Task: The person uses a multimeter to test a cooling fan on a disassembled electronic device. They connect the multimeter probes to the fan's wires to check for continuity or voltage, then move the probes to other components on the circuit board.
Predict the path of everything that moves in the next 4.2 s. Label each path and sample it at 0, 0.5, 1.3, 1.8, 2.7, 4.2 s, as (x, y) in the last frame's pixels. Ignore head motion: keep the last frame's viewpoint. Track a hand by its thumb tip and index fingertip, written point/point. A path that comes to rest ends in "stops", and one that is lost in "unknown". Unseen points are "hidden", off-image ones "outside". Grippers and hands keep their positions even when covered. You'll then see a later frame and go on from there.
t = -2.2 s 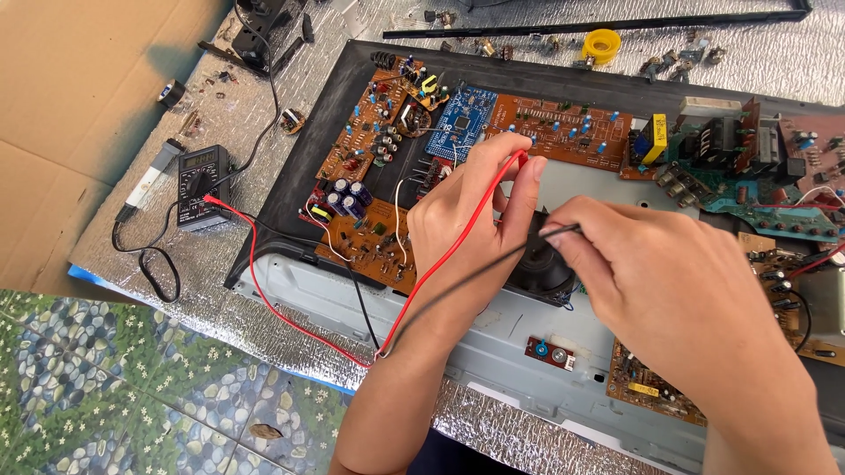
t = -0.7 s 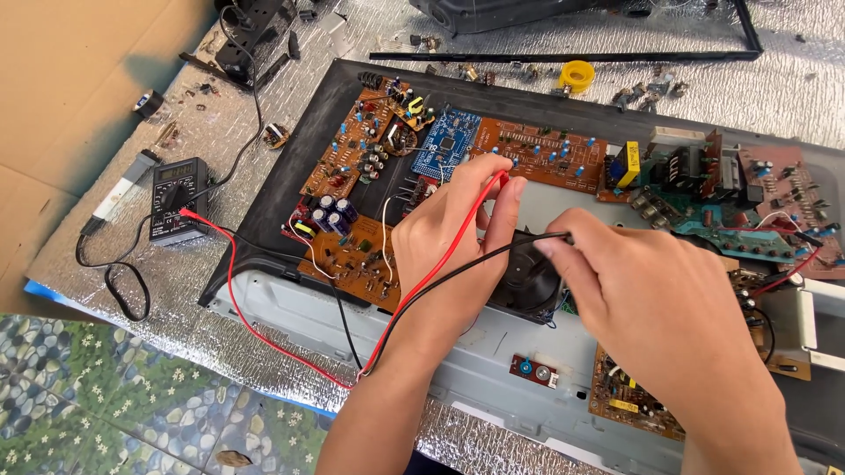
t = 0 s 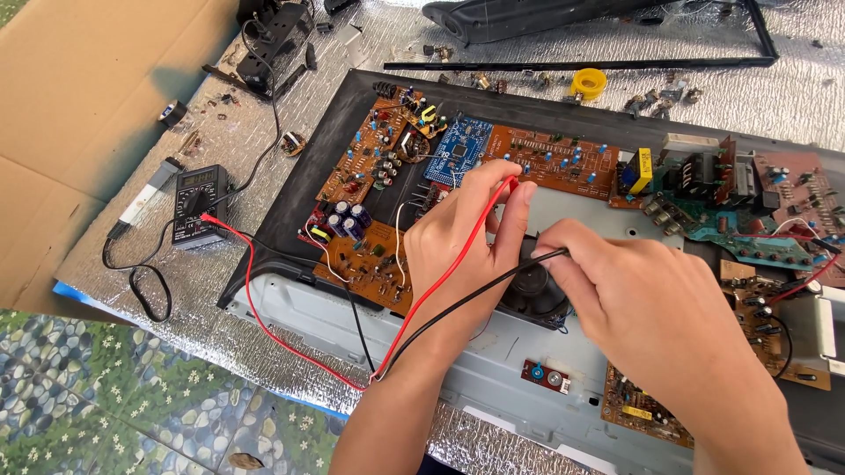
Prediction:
black multimeter probe: (558, 252) (568, 244) (566, 249) (574, 245) (566, 255) (576, 250)

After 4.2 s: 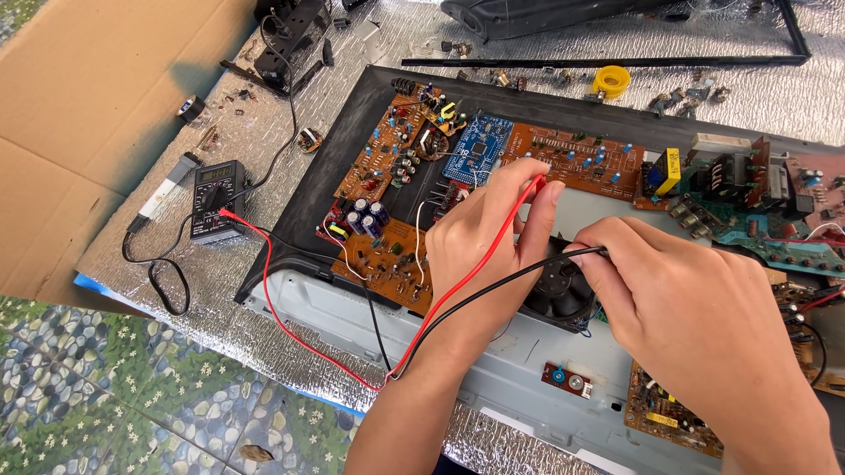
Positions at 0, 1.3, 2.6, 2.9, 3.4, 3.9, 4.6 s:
right hand: (593, 256)/(593, 260) (598, 254)/(601, 263) (581, 264)/(572, 265) (588, 266)/(587, 267) (592, 267)/(591, 271) (605, 256)/(601, 262) (595, 256)/(593, 261)

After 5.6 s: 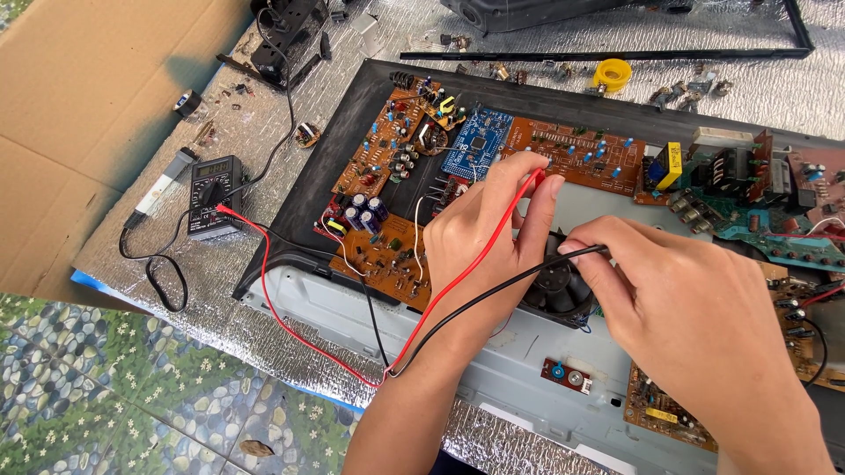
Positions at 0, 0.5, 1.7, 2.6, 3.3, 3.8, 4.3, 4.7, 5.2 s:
red multimeter probe: (537, 178) (538, 179) (537, 180) (531, 203) (530, 205) (531, 202) (531, 199) (530, 203) (528, 207)
black multimeter probe: (595, 249) (590, 254) (590, 243) (558, 240) (551, 243) (560, 236) (573, 230) (569, 240) (557, 246)
left hand: (551, 183)/(544, 169) (552, 183)/(544, 170) (551, 182)/(543, 168) (536, 183)/(527, 166) (536, 187)/(525, 168) stops
right hand: (590, 258)/(581, 257) (584, 264)/(575, 259) (584, 254)/(586, 251) (558, 247)/(570, 254) (553, 247)/(579, 254) (565, 246)/(585, 252) (555, 248)/(585, 261) (567, 255)/(583, 261) (555, 255)/(573, 260)

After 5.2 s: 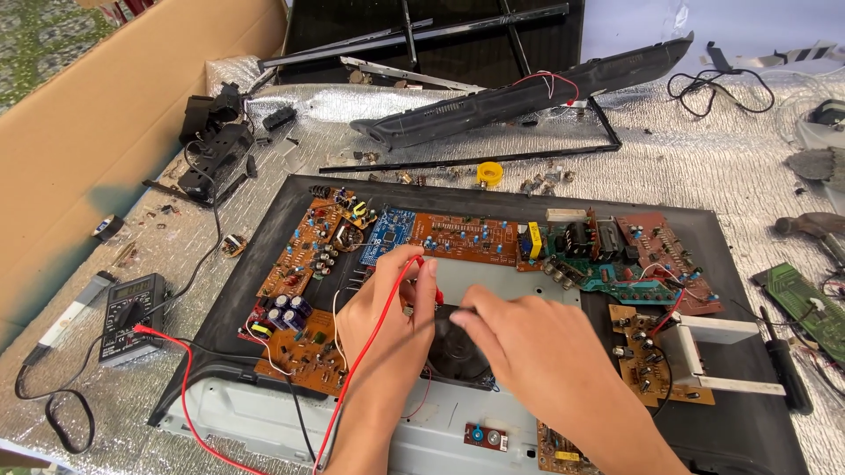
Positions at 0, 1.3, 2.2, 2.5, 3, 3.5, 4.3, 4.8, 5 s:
black multimeter probe: (463, 310) (470, 304) (458, 300) (456, 306) (454, 316) (465, 298) (473, 299) (477, 299) (481, 297)

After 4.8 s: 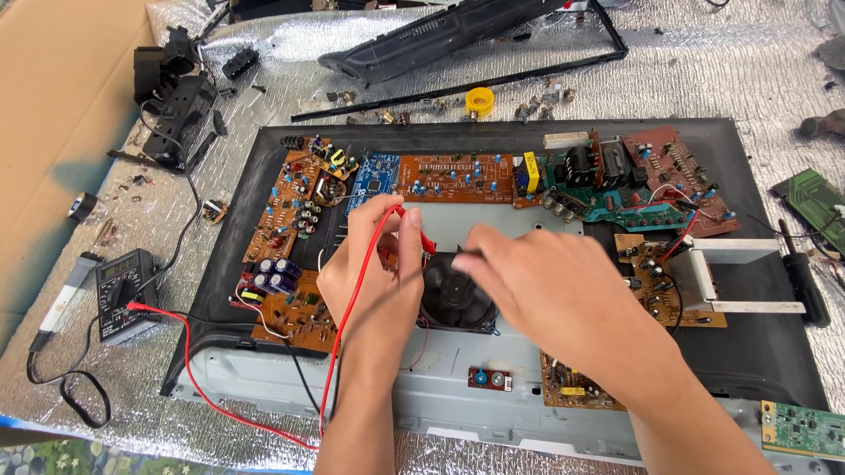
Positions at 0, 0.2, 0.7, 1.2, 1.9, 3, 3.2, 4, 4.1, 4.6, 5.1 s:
black multimeter probe: (469, 253) (473, 251) (464, 268) (471, 251) (457, 271) (502, 254) (509, 249) (524, 240) (525, 240) (524, 250) (524, 253)
right hand: (463, 270)/(482, 267) (462, 268)/(484, 264) (461, 266)/(482, 261) (461, 270)/(483, 267) (453, 270)/(480, 269) (496, 254)/(497, 260) (505, 254)/(502, 256) (510, 251)/(518, 249) (511, 251)/(519, 248) (508, 257)/(519, 253) (507, 261)/(520, 258)

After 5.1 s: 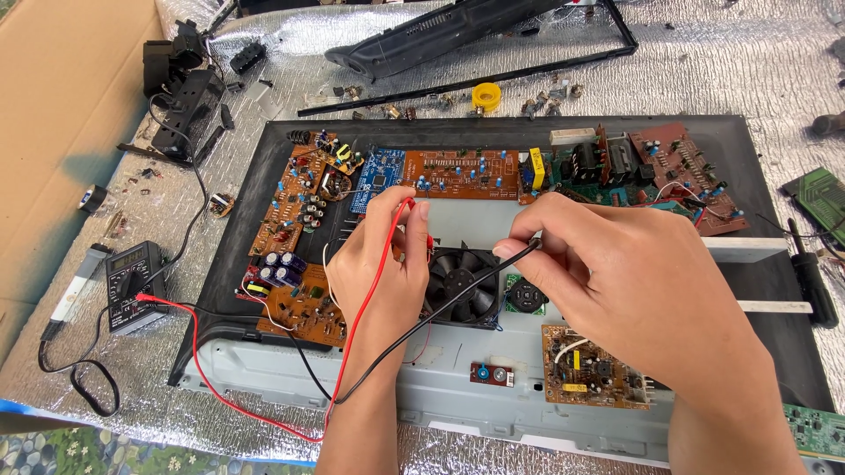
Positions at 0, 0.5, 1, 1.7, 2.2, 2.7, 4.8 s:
red multimeter probe: (428, 236) (428, 236) (427, 236) (436, 245) (435, 249) (496, 253) (544, 360)
black multimeter probe: (532, 245) (532, 245) (530, 245) (478, 254) (476, 260) (579, 262) (610, 298)
left hand: (419, 207)/(413, 199) (418, 208)/(411, 196) (416, 207)/(410, 197) (427, 215)/(417, 201) (430, 214)/(421, 205) (506, 254)/(518, 243) (548, 296)/(577, 290)
right hand: (515, 253)/(528, 251) (516, 254)/(529, 251) (514, 253)/(528, 252) (472, 255)/(483, 262) (471, 262)/(476, 266) (589, 231)/(607, 259) (643, 335)/(646, 283)

